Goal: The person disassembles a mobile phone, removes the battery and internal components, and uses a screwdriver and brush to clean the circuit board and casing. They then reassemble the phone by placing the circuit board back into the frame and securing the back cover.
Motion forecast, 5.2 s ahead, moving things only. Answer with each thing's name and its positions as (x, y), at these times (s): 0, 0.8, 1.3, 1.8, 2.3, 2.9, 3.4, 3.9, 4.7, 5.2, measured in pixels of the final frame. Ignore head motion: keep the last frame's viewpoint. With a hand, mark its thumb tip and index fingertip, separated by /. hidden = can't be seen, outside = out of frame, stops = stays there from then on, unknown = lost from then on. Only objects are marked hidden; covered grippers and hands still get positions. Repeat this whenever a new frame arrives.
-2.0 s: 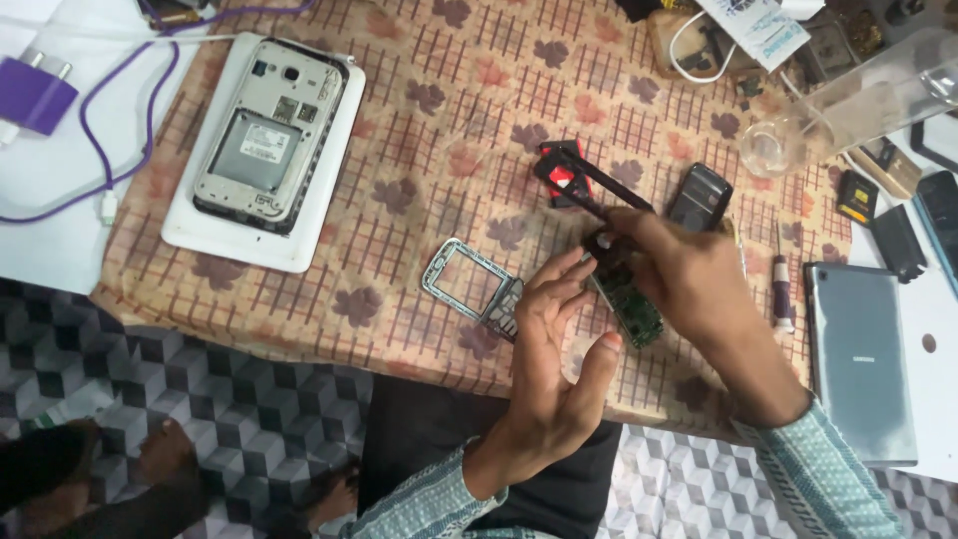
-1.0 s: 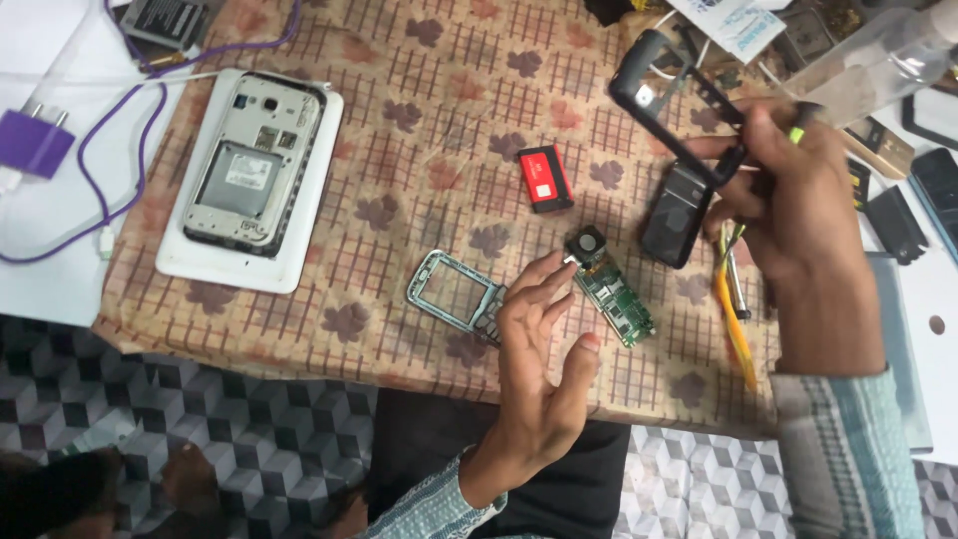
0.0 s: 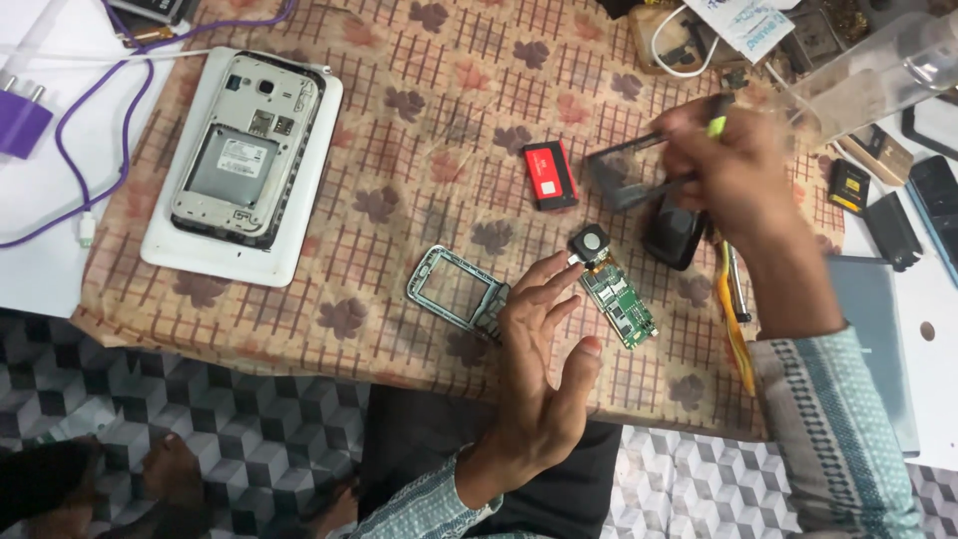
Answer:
black phone middle frame: (651, 162) (620, 178) (670, 156) (556, 181) stops
green circuit board with screen and keypad: (615, 301) (615, 301) (615, 301) (615, 301) (635, 319) (634, 325) (620, 334) (618, 318) (629, 319) (662, 341)
silver phone front cover with keypad: (464, 295) (464, 295) (464, 295) (500, 327) (520, 340) (467, 289) (441, 274) stops
green and black screwdriver: (717, 127) (672, 127) (773, 133) (775, 215) (737, 414) (730, 404) (723, 370) (750, 385) (705, 346) (753, 321)
small strip of orange tape: hidden hidden hidden hidden hidden hidden hidden hidden (615, 278) (638, 311)
left hand: (587, 341)/(559, 283) (586, 345)/(552, 286) (546, 354)/(499, 304) (539, 368)/(469, 285) (581, 403)/(546, 331) (546, 345)/(497, 269) (676, 327)/(662, 260) (662, 331)/(642, 246) (641, 293)/(646, 227) (635, 298)/(649, 250)
right hand: (679, 127)/(667, 140) (653, 113)/(664, 135) (742, 117)/(722, 129) (745, 194)/(711, 173) (707, 379)/(718, 361) (706, 389)/(715, 357) (698, 355)/(692, 352) (703, 373)/(705, 376) (681, 357)/(700, 309) (733, 335)/(732, 311)

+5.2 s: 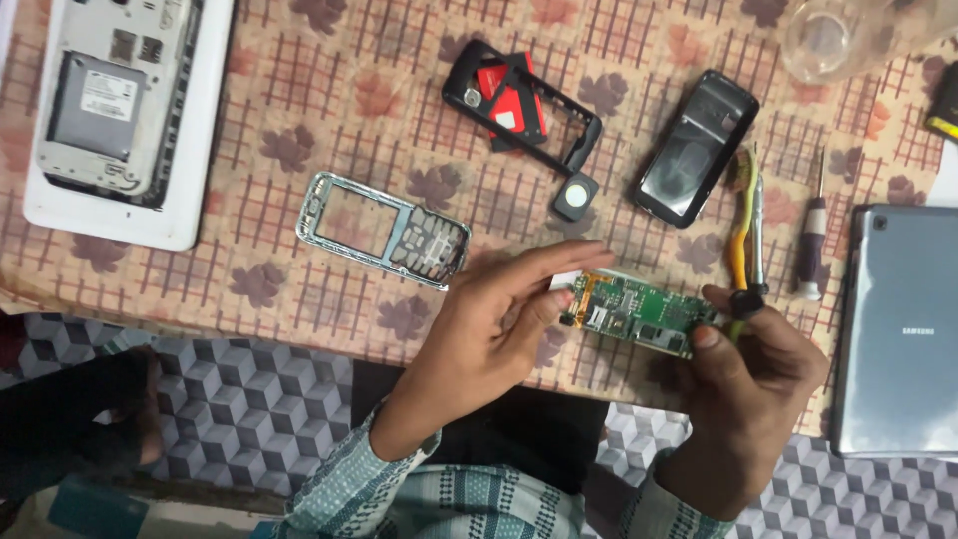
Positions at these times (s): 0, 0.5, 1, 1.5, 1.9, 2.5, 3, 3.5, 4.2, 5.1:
green circuit board with screen and keypad: (635, 314) (660, 329) (648, 334) (626, 343) (622, 342) (614, 338) (620, 325) (621, 323) (645, 322) (606, 320)
green and black screwdriver: (738, 319) (776, 323) (763, 329) (726, 324) (716, 329) (720, 330) (738, 328) (729, 343) (783, 370) (701, 378)
small strip of orange tape: (584, 299) (612, 337) (597, 322) (567, 308) (563, 305) hidden hidden hidden hidden hidden
left hand: (564, 299)/(592, 240) (584, 389)/(621, 281) (591, 328)/(597, 306) (561, 293)/(560, 286) (543, 279)/(547, 282) (541, 337)/(551, 314) (569, 337)/(578, 299) (574, 313)/(563, 304) (427, 137)/(453, 100) (636, 346)/(631, 265)
right hand: (707, 333)/(717, 300) (725, 319)/(742, 300) (715, 327)/(729, 310) (681, 328)/(700, 303) (676, 331)/(698, 311) (672, 332)/(691, 309) (686, 331)/(707, 308) (677, 337)/(699, 327) (719, 348)/(745, 337) (666, 375)/(680, 347)

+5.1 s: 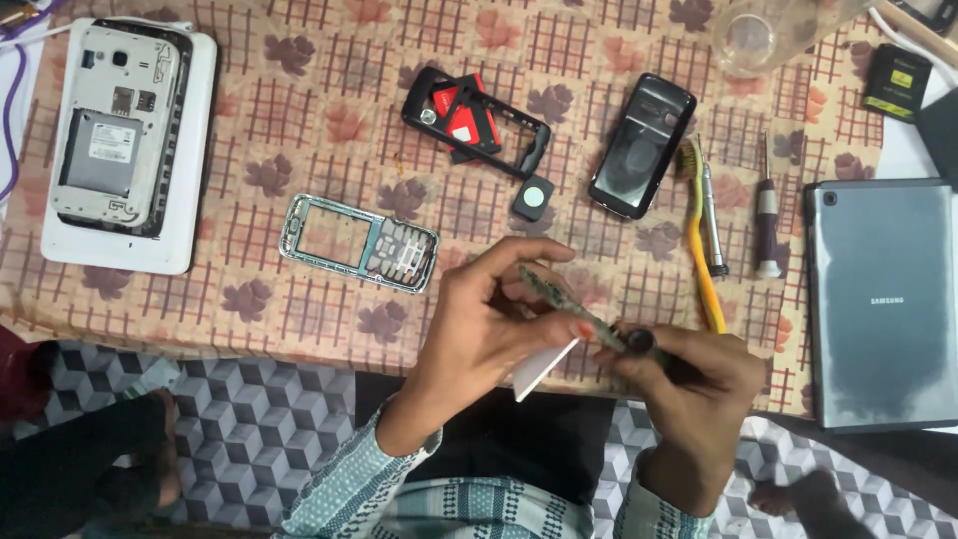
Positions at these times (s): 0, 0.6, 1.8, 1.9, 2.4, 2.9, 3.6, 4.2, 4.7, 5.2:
green circuit board with screen and keypad: (572, 311) (615, 286) (592, 294) (586, 291) (576, 286) (602, 291) (567, 302) (578, 302) (570, 305) (574, 286)
green and black screwdriver: (659, 355) (683, 322) (684, 329) (682, 329) (667, 333) (663, 326) (652, 350) (656, 339) (634, 338) (719, 317)
left hand: (585, 325)/(575, 251) (604, 394)/(609, 282) (542, 303)/(532, 252) (532, 297)/(524, 252) (495, 267)/(501, 246) (556, 373)/(538, 360) (544, 299)/(527, 243) (559, 327)/(552, 241) (564, 333)/(541, 225) (569, 308)/(549, 213)
right hand: (625, 354)/(639, 328) (659, 333)/(664, 335) (657, 334)/(664, 326) (654, 340)/(661, 327) (639, 335)/(648, 330) (641, 334)/(657, 327) (617, 354)/(623, 340) (620, 347)/(639, 293) (606, 342)/(614, 347) (665, 315)/(731, 300)

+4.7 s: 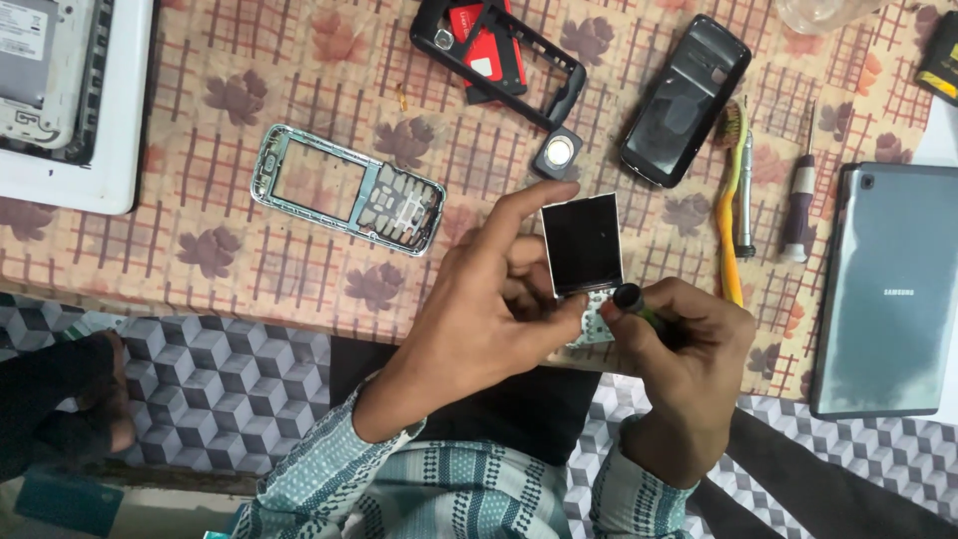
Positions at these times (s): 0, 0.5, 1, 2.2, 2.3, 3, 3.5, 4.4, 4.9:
black phone middle frame: (498, 58) (498, 58) (498, 58) (498, 58) (498, 58) (498, 58) (498, 58) (515, 34) (495, 245)
green circuit board with screen and keypad: (585, 274) (601, 255) (600, 256) (591, 260) (591, 261) (595, 287) (457, 288) (490, 307) (446, 298)
green and black screwdriver: (647, 314) (756, 303) (720, 334) (720, 340) (719, 340) (772, 338) (687, 208) (639, 90) (711, 250)
glossy black phone back cover: (684, 100) (684, 100) (684, 100) (684, 100) (684, 100) (684, 100) (710, 94) (656, 137) (656, 137)
left hand: (581, 307)/(569, 178) (590, 278)/(584, 164) (574, 258)/(577, 179) (576, 263)/(569, 186) (578, 262)/(572, 185) (581, 287)/(586, 210) (472, 244)/(490, 190) (510, 297)/(481, 206) (421, 265)/(374, 264)
right hand: (615, 316)/(622, 321) (695, 295)/(773, 285) (652, 300)/(724, 314) (651, 300)/(704, 313) (653, 301)/(706, 312) (730, 342)/(736, 325) (664, 223)/(693, 176) (599, 111)/(587, 119) (653, 247)/(671, 225)

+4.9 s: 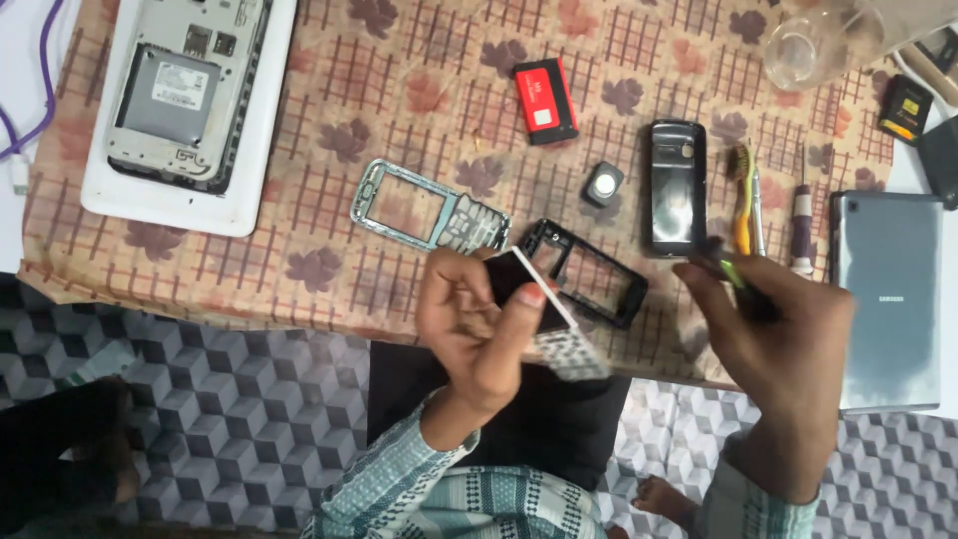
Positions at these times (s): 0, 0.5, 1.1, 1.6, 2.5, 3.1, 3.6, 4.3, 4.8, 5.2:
black phone middle frame: (584, 273) (626, 274) (621, 278) (621, 278) (621, 278) (621, 278) (621, 278) (621, 278) (613, 283) (593, 282)
green circuit board with screen and keypad: (545, 314) (568, 303) (606, 342) (651, 313) (584, 293) (517, 292) (524, 295) (599, 284) (598, 280) (587, 282)
silver phone front cover with keypad: (431, 211) (431, 211) (431, 211) (431, 211) (480, 249) (410, 217) stops
green and black screwdriver: (737, 281) (674, 311) (688, 359) (752, 339) (643, 335) (583, 325) (696, 324) (690, 329) (690, 311) (650, 321)
left hand: (525, 289)/(486, 289) (568, 282)/(549, 231) (616, 338)/(577, 306) (455, 267)/(417, 202) (516, 309)/(501, 262) (517, 332)/(537, 236) (537, 358)/(533, 256) (590, 277)/(587, 257) (566, 311)/(566, 270) (580, 327)/(574, 291)
right hand: (690, 280)/(701, 263) (613, 333)/(652, 270) (636, 364)/(651, 321) (675, 341)/(684, 329) (608, 339)/(616, 338) (558, 320)/(572, 297) (644, 321)/(678, 281) (618, 357)/(658, 275) (643, 308)/(664, 285) (642, 323)/(644, 282)

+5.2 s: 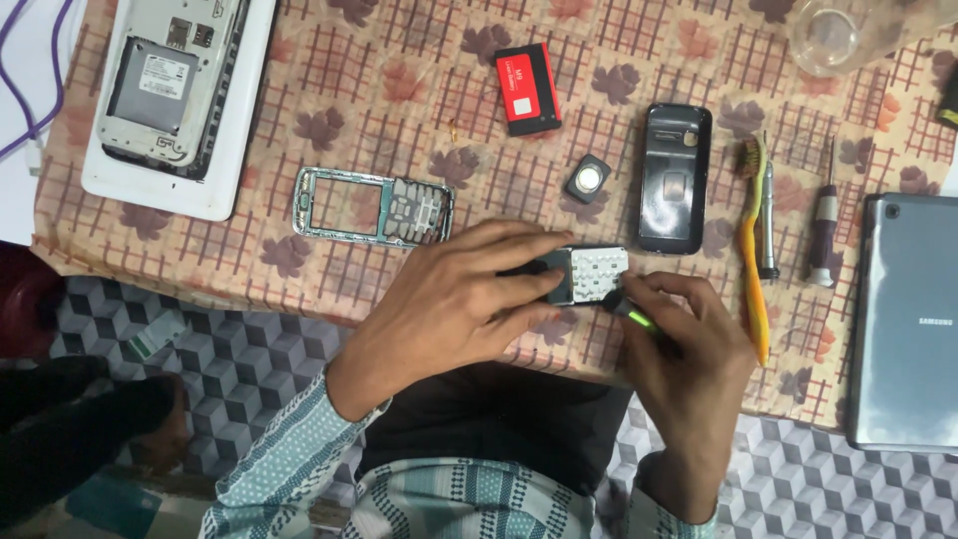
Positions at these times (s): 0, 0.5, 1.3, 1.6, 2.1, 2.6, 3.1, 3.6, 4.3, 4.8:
green circuit board with screen and keypad: (567, 275) (564, 278) (558, 291) (560, 280) (554, 257) stops
small black square speaker: (587, 178) (587, 178) (591, 226) (559, 214) (582, 245) (592, 281) (595, 285) (544, 244) (550, 218) (537, 231)
green and black screwdriver: (641, 320) (623, 328) (743, 380) (679, 344) (640, 276) (654, 296) (684, 306) (697, 314) (651, 318) (644, 341)
left hand: (552, 325)/(551, 285) (548, 330)/(551, 259) (582, 216)/(615, 188) (543, 198)/(577, 183) (562, 229)/(577, 191) (572, 283)/(584, 231) (587, 321)/(607, 259) (557, 255)/(542, 193) (525, 218)/(557, 163) (535, 248)/(535, 189)
right hand: (633, 323)/(634, 276) (596, 329)/(618, 289) (703, 322)/(683, 308) (653, 300)/(659, 280) (592, 260)/(607, 268) (607, 293)/(616, 278) (622, 300)/(621, 295) (747, 311)/(618, 287) (623, 308)/(612, 278) (624, 318)/(618, 301)

